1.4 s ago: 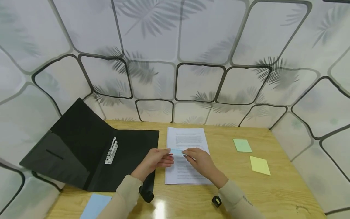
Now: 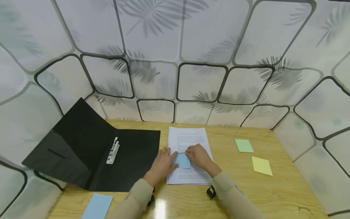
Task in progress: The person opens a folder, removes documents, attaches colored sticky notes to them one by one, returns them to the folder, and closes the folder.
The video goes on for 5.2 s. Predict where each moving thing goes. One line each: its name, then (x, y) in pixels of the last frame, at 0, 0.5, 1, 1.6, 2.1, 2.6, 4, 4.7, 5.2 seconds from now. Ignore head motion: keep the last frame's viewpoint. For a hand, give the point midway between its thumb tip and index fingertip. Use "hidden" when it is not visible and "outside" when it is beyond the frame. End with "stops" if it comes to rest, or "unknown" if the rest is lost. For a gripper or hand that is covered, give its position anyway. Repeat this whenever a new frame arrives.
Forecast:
green sticky note pad: (244, 145) (244, 145) (244, 145) (244, 145) (244, 145) (242, 143) (217, 147) (190, 156) (182, 157)
left hand: (178, 158) (178, 158) (178, 159) (181, 160) (181, 160) (180, 160) (182, 158) (185, 156) (178, 149)
right hand: (185, 153) (182, 157) (189, 157) (189, 157) (218, 147) (242, 141) (216, 145) (190, 153) (184, 157)

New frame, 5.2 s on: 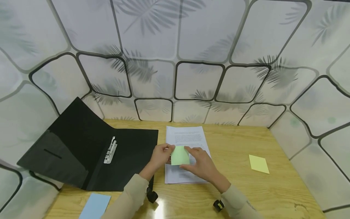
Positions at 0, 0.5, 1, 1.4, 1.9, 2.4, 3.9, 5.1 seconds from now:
green sticky note pad: (180, 156) (178, 158) (176, 160) (178, 162) (176, 167) (176, 169) (125, 207) (127, 213)
green sticky note: hidden hidden (177, 152) (179, 151) (177, 152) (177, 152) (195, 142) (192, 146)
left hand: (176, 148) (175, 150) (173, 150) (173, 152) (171, 156) (170, 159) (126, 195) (140, 176)
right hand: (182, 156) (182, 161) (183, 157) (185, 153) (185, 155) (185, 155) (201, 148) (198, 152)

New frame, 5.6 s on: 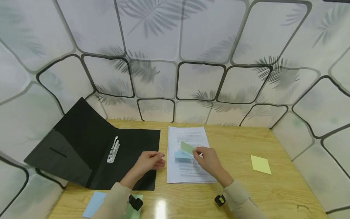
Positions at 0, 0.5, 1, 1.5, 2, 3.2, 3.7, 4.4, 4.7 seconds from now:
green sticky note: (188, 148) (180, 150) (183, 157) (199, 151) (199, 149) (194, 149) (193, 150) (197, 149) (197, 149)
left hand: (164, 155) (174, 150) (177, 153) (180, 148) (188, 149) unknown
right hand: (193, 152) (187, 155) (189, 149) (202, 144) (202, 143) (196, 149) (193, 147) (202, 146) (202, 146)

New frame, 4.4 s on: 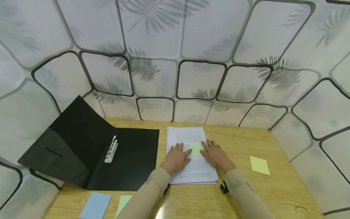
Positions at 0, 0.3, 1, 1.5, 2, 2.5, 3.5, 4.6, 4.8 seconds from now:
printed white page: (189, 153) (189, 153) (189, 153) (189, 153) (189, 153) (188, 151) (167, 139) (142, 143) (142, 143)
left hand: (191, 154) (191, 154) (193, 165) (195, 174) (196, 173) (193, 169) (155, 146) (122, 159) (122, 159)

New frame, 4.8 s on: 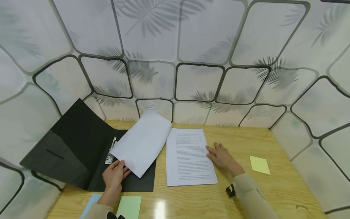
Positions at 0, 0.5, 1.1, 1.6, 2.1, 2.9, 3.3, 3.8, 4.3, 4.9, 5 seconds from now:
yellow sticky note pad: (260, 165) (260, 165) (260, 165) (260, 165) (255, 159) (244, 154) (221, 150) (193, 155) (183, 159) (178, 164) (178, 165)
left hand: (122, 160) (117, 155) (173, 167) (174, 172) (173, 172) (173, 172) (175, 168) (180, 153) (179, 155) (176, 155) (175, 155)
right hand: (207, 150) (207, 150) (209, 149) (241, 147) (255, 158) (245, 151) (221, 147) (192, 151) (183, 155) (181, 164) (180, 165)

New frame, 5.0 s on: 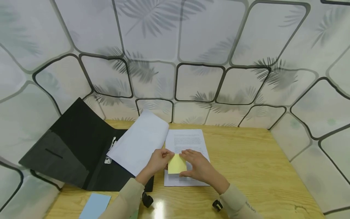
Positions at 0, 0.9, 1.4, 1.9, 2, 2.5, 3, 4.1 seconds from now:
yellow sticky note pad: (177, 164) (177, 162) (178, 166) (170, 170) (166, 174) (158, 198) (159, 202) (159, 202)
yellow sticky note: hidden (178, 153) (179, 152) (191, 144) (192, 144) (192, 146) (189, 148) (183, 150)
left hand: (175, 155) (170, 153) (173, 159) (165, 165) (162, 168) (153, 193) (152, 194) (172, 150)
right hand: (179, 165) (183, 158) (186, 154) (196, 148) (198, 149) (198, 151) (195, 151) (189, 154)

